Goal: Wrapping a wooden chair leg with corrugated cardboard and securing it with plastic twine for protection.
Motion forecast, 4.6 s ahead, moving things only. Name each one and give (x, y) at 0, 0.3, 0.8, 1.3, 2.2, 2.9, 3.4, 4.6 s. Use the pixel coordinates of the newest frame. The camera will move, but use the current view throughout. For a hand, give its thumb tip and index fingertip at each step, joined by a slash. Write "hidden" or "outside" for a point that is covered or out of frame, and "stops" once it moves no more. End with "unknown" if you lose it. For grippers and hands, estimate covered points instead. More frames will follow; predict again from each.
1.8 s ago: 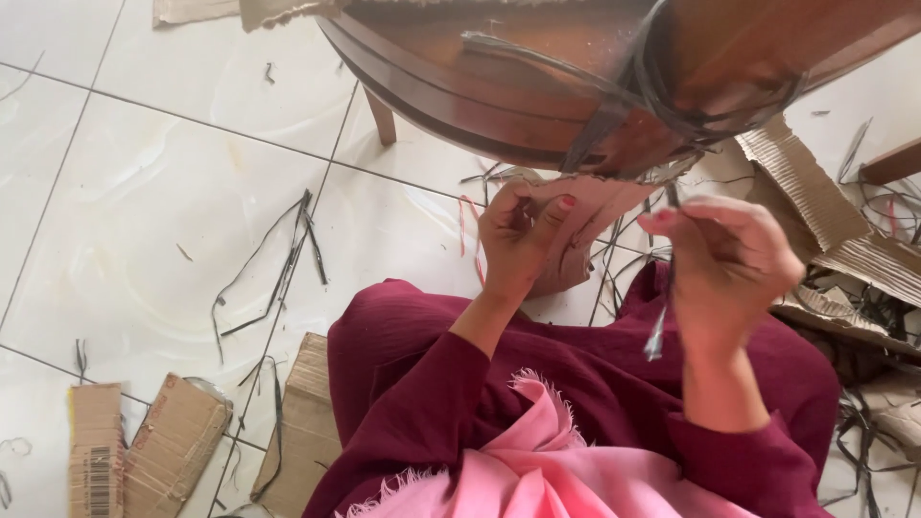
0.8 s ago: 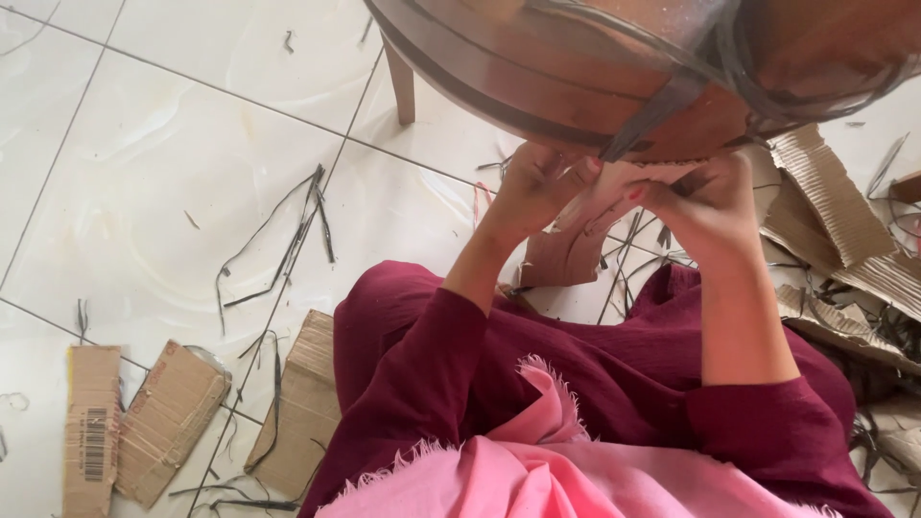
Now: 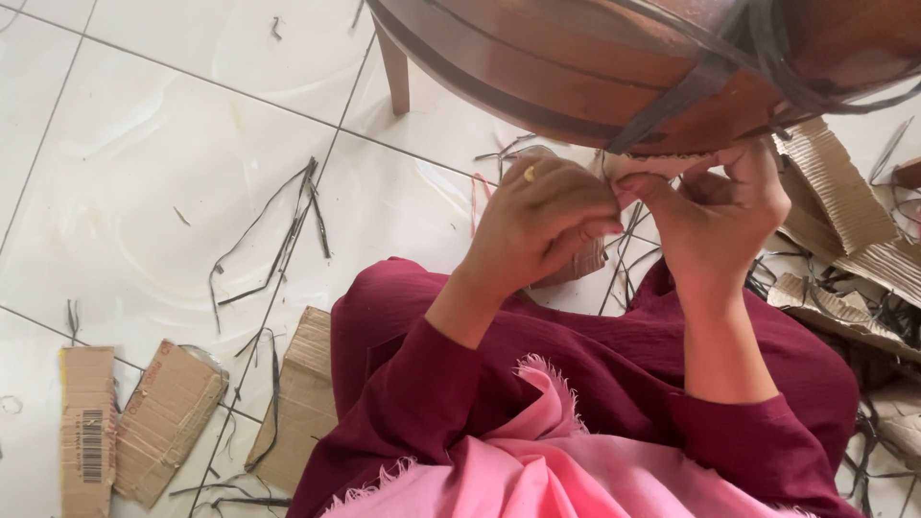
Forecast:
brown cardboard sheet: (622, 173) (642, 167) (654, 163) (648, 159) (650, 170) (634, 174) (653, 177) (644, 180)
black plastic twine piece: hidden hidden (749, 220) (720, 181) (664, 193) (675, 195) (676, 202) (657, 172)
left hand: (619, 232)/(610, 215) (632, 226)/(648, 206) (635, 211)/(683, 188) (661, 203)/(681, 188) (654, 216)/(668, 209) (642, 234)/(665, 226) (646, 225)/(648, 222) (634, 202)/(617, 165)
right hand: (640, 174)/(696, 172) (654, 165)/(713, 173) (691, 180)/(707, 167) (655, 230)/(670, 224) (661, 209)/(663, 196) (698, 219)/(704, 217) (732, 184)/(705, 221) (688, 163)/(691, 175)

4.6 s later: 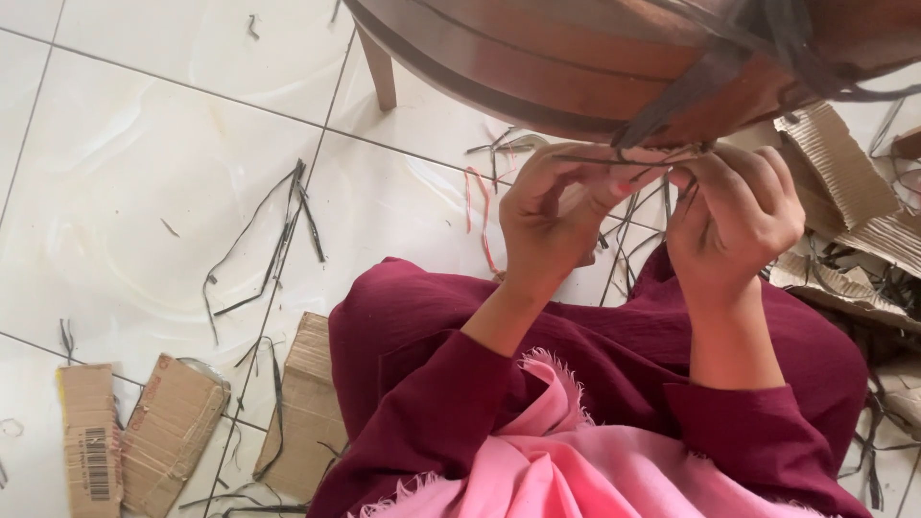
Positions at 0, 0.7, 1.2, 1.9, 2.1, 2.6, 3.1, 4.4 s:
brown cardboard sheet: (633, 173) (618, 177) (618, 174) (607, 191) (609, 193) (556, 234) (554, 235) (606, 169)
black plastic twine piece: (648, 163) (646, 170) (637, 170) (641, 157) (637, 156) (643, 167) (635, 187) (605, 167)
left hand: (624, 196)/(604, 159) (584, 152)/(599, 145) (582, 135)/(602, 126) (607, 166)/(602, 146) (614, 178)/(605, 160) (620, 182)/(613, 162) (617, 186)/(629, 173) (592, 163)/(592, 167)
right hand: (680, 151)/(683, 163) (649, 270)/(642, 278) (671, 209)/(650, 190) (669, 165)/(644, 159) (667, 166)/(645, 160) (671, 170)/(697, 155) (628, 215)/(649, 215) (659, 181)/(688, 169)

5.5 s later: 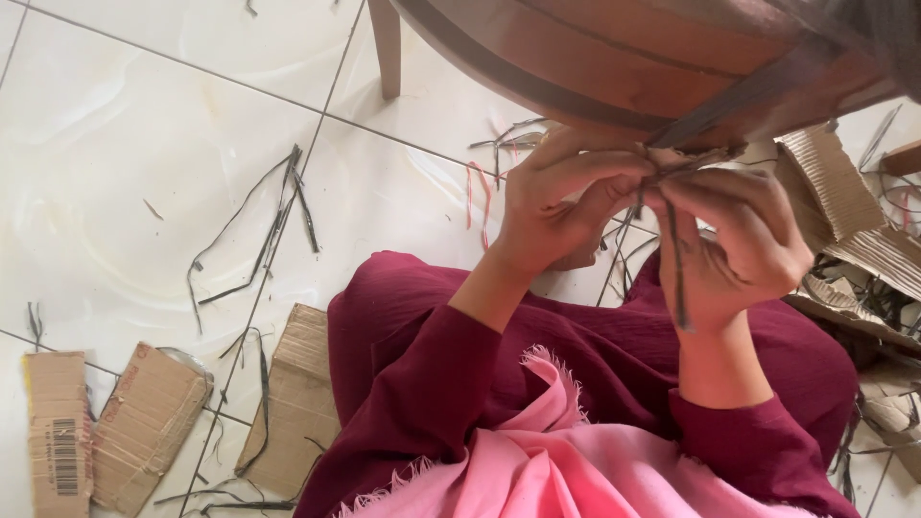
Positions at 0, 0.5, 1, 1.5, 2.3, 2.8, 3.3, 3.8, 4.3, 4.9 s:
black plastic twine piece: (659, 187) (685, 189) (675, 197) (671, 173) (649, 172) (711, 174) stops
black plastic twine piece: hidden hidden hidden hidden hidden hidden hidden hidden (611, 277) (672, 283)
left hand: (640, 191)/(646, 170) (659, 188)/(662, 160) (659, 183)/(673, 163) (651, 185)/(661, 167) (625, 207)/(626, 183) (619, 175)/(603, 195) (659, 359)/(620, 348) (598, 334)/(595, 318) (605, 321)/(603, 316) (652, 288)/(653, 289)
right hand: (646, 173)/(667, 186) (676, 182)/(686, 204) (658, 178)/(671, 186) (681, 168)/(675, 173) (648, 193)/(690, 181) (745, 175)/(792, 171) (709, 331)/(708, 312) (668, 273)/(659, 268) (624, 266)/(635, 261) (705, 294)/(693, 279)

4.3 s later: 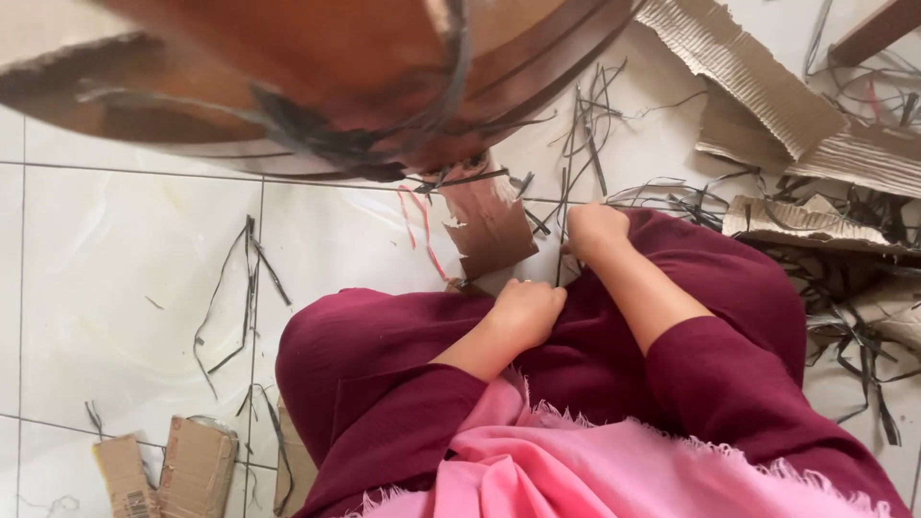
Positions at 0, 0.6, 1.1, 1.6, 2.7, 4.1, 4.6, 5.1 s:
black plastic twine piece: (561, 259) (566, 265) (573, 245) (593, 267) (611, 249) (494, 210) (472, 211) (466, 202)
left hand: (547, 309)/(548, 304) (553, 273)/(557, 273) (544, 286)/(533, 294) (583, 263)/(596, 229) (596, 250)/(570, 194) (447, 187)/(455, 175) (423, 227)/(426, 227) (445, 237)/(451, 230)
right hand: (570, 245)/(582, 237) (594, 270)/(578, 258) (601, 222)/(612, 220) (611, 284)/(617, 273) (619, 284)/(622, 257) (540, 173)/(525, 181) (512, 195)/(506, 200) (485, 214)/(486, 219)

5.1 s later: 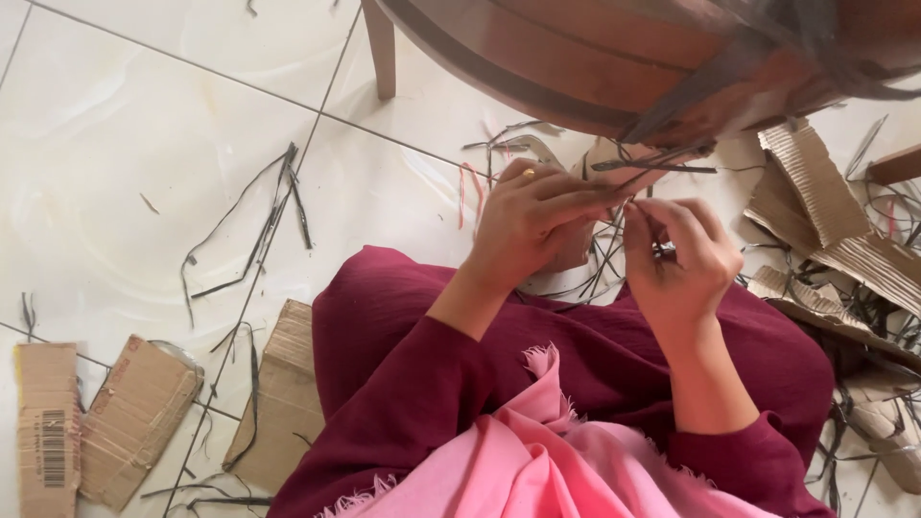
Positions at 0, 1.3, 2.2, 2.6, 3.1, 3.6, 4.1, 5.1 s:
black plastic twine piece: (633, 181) (603, 182) (599, 176) (604, 183) (592, 186) (594, 179) (590, 180) (582, 172)
left hand: (608, 207)/(616, 202) (579, 170)/(580, 142) (545, 150)/(564, 159) (573, 165)/(587, 177) (580, 185)/(591, 178) (578, 197)/(586, 190) (577, 185)/(572, 167) (573, 182)/(567, 173)
right hand: (634, 200)/(638, 203) (603, 189)/(586, 193) (640, 203)/(634, 202) (624, 209)/(622, 198) (580, 206)/(585, 206) (596, 188)/(595, 186) (604, 183)/(601, 194) (606, 171)/(586, 183)

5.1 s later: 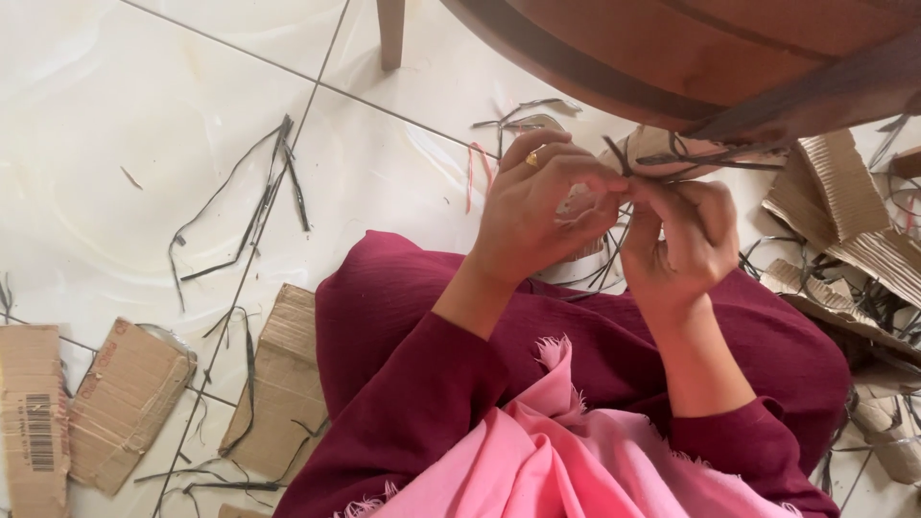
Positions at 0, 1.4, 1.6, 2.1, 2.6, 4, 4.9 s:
black plastic twine piece: (626, 173) (633, 180) (641, 179) (655, 180) stops
black plastic twine piece: hidden hidden hidden hidden hidden (718, 181) (655, 182)
left hand: (618, 186)/(615, 177) (618, 178)/(604, 156) (608, 162)/(594, 142) (557, 240)/(554, 206) (559, 302)/(545, 281) (552, 243)/(534, 191) (554, 165)/(563, 155)
right hand: (654, 173)/(630, 185) (648, 201)/(655, 194) (660, 202)/(660, 218) (679, 234)/(694, 191) (667, 315)/(664, 277) (722, 196)/(721, 195) (656, 178)/(661, 185)

